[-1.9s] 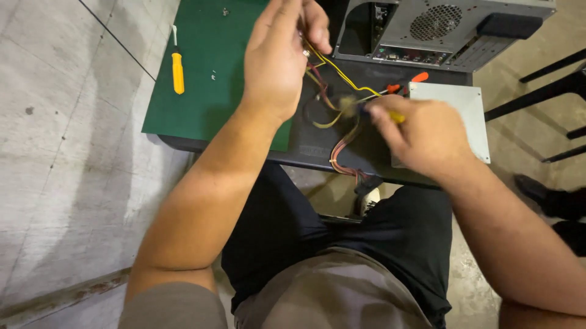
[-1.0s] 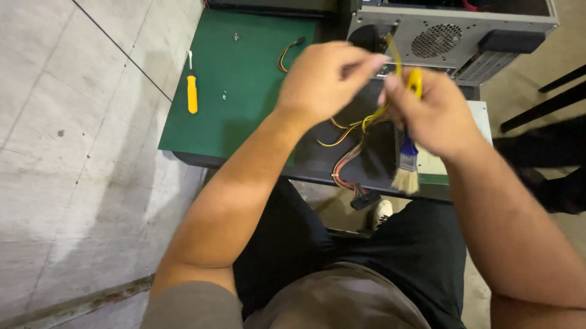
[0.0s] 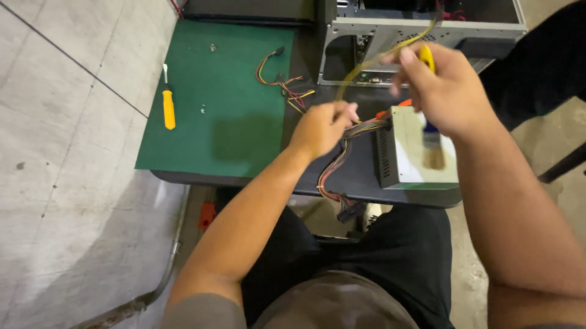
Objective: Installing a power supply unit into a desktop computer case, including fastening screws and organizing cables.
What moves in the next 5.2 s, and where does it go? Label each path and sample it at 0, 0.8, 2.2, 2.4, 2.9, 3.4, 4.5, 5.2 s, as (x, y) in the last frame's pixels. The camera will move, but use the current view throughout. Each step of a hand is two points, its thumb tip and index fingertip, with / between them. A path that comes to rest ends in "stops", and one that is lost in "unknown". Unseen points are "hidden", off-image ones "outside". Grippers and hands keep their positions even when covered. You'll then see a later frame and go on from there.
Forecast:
paintbrush with blue and yellow handle: (430, 123) (453, 183) (492, 241) (371, 211) (269, 140) stops
grey metal power supply unit: (418, 148) (438, 141) (431, 130) stops
multicoloured power supply cable bundle: (350, 130) (353, 148) (391, 198) (406, 198) (406, 198) (400, 202) (389, 211) (399, 217)
left hand: (354, 110)/(356, 117) (361, 117)/(335, 138) (335, 208)/(348, 225) (330, 221)/(354, 215) (282, 144)/(267, 128) (390, 238)/(391, 219) (363, 190)/(372, 203) (381, 204)/(388, 213)
right hand: (403, 52)/(385, 63) (428, 184)/(437, 155) (579, 280)/(515, 233) (427, 232)/(391, 220) (420, 209)/(413, 207) (415, 242)/(410, 240) (377, 253)/(377, 244) (402, 256)/(400, 247)

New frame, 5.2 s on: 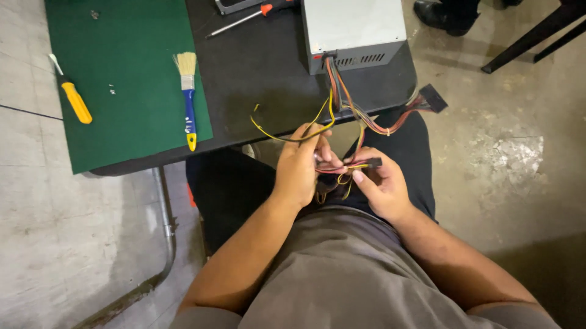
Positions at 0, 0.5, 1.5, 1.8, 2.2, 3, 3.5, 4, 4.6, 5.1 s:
multicoloured power supply cable bundle: (341, 133) (345, 128) (324, 139) (329, 140) (330, 134) (338, 123) (341, 126) (338, 119) (345, 126) (343, 118)
left hand: (316, 125)/(329, 131) (336, 163)/(338, 154) (322, 194)/(324, 180) (310, 207)/(317, 185) (280, 199)/(300, 189) (226, 171)/(247, 163) (304, 177)/(311, 171) (339, 211)/(331, 189) (368, 184)/(370, 155) (353, 167)/(345, 143)
right hand: (354, 171)/(351, 162) (371, 150)/(374, 148) (330, 193)/(333, 192) (331, 186)/(326, 187) (340, 187)/(329, 192) (345, 149)/(337, 160) (330, 185)/(317, 192) (284, 153)/(282, 163) (369, 170)/(361, 164) (373, 155)/(367, 151)

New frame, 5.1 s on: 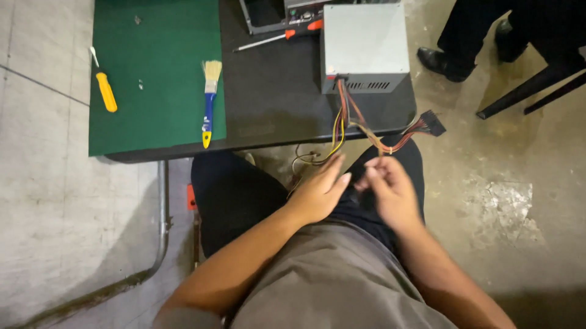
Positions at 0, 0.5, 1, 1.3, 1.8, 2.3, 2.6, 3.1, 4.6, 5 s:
grey metal power supply unit: (365, 45) (365, 45) (364, 49) (373, 59) (372, 57) (374, 58) (373, 57) (372, 58) (377, 60) (377, 60)
multicoloured power supply cable bundle: (346, 133) (349, 128) (320, 120) (307, 116) (302, 117) (319, 112) (316, 113) (317, 111) (321, 107) (325, 98)
left hand: (351, 176)/(345, 155) (376, 142)/(382, 151) (300, 147)/(309, 142) (277, 146)/(286, 140) (262, 139)/(275, 126) (246, 100)/(245, 98) (248, 100)/(253, 97) (255, 101)/(269, 79) (310, 150)/(313, 146) (311, 150)/(315, 144)
right hand: (369, 169)/(364, 164) (454, 149)/(439, 124) (407, 163)/(401, 165) (386, 158)/(393, 146) (380, 102)/(384, 72) (393, 99)/(390, 80) (394, 98)/(390, 79) (393, 98)/(391, 79) (317, 116)/(329, 120) (336, 100)/(341, 118)

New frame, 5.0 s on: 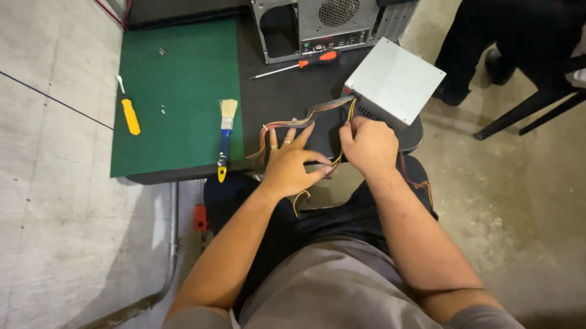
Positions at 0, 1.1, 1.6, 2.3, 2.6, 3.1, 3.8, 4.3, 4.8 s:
multicoloured power supply cable bundle: (339, 123) (345, 140) (345, 145) (335, 147) (334, 142) (328, 133) (325, 143) (324, 148) (338, 158)
left hand: (327, 172)/(330, 166) (336, 136)/(343, 139) (347, 151)/(346, 151) (318, 143)/(318, 143) (320, 145)/(313, 148) (309, 138)/(308, 137) (306, 166)/(297, 157) (328, 169)/(314, 141) (334, 195)/(322, 169)
right hand: (349, 125)/(354, 142) (388, 179)/(384, 186) (371, 183)/(366, 184) (405, 188)/(398, 200) (432, 189)/(426, 204) (453, 166)/(443, 176) (334, 204)/(347, 209) (340, 193)/(343, 195) (343, 183)/(347, 190)

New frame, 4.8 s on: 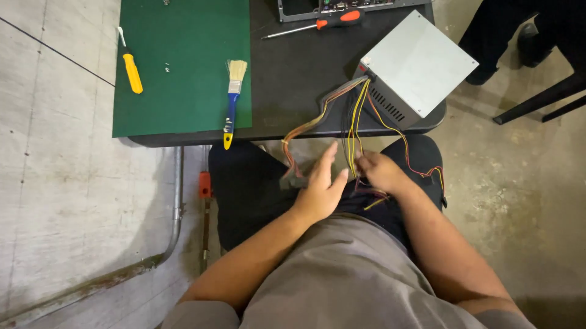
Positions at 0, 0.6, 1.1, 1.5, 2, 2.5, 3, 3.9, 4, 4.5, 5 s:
multicoloured power supply cable bundle: (351, 133) (341, 126) (333, 127) (331, 128) (351, 133) (357, 126) (342, 146) (333, 146) (332, 148) (338, 160) (306, 169)
left hand: (344, 171)/(334, 142) (309, 166)/(311, 164) (288, 178)/(296, 177) (288, 176)/(296, 176) (275, 170)/(281, 167) (381, 176)/(394, 160) (285, 176)/(295, 155) (295, 190)/(304, 173) (293, 199)/(307, 191) (302, 219)/(308, 217) (245, 206)/(243, 148)
right hand: (353, 159)/(357, 167) (403, 162)/(402, 179) (436, 159)/(435, 165) (423, 160)/(424, 168) (427, 158)/(425, 162) (396, 139)/(391, 142) (470, 165)/(462, 161) (442, 176)/(446, 200) (419, 204)/(424, 220) (369, 242)/(371, 267) (269, 220)/(264, 244)

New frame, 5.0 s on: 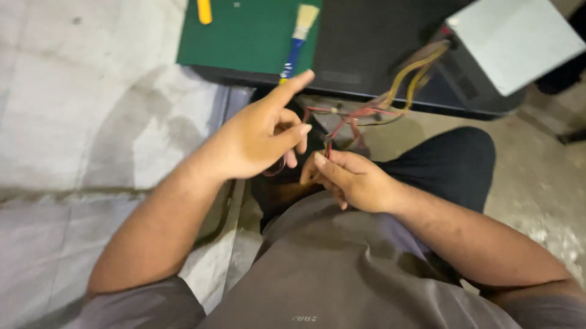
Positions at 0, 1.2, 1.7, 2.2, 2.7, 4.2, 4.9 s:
multicoloured power supply cable bundle: (371, 110) (352, 119) (354, 120) (353, 114) (352, 114) (370, 108) (376, 118)
left hand: (303, 132)/(314, 74) (247, 154)/(259, 148) (292, 160)/(288, 148) (221, 149)/(227, 162) (195, 153)/(201, 168) (194, 163)/(202, 183) (236, 151)/(233, 181)
right hand: (318, 156)/(306, 180) (306, 167)/(299, 185) (306, 178)/(308, 196) (298, 175)/(301, 193) (297, 171)/(298, 190) (377, 185)/(379, 200) (469, 166)/(451, 159)

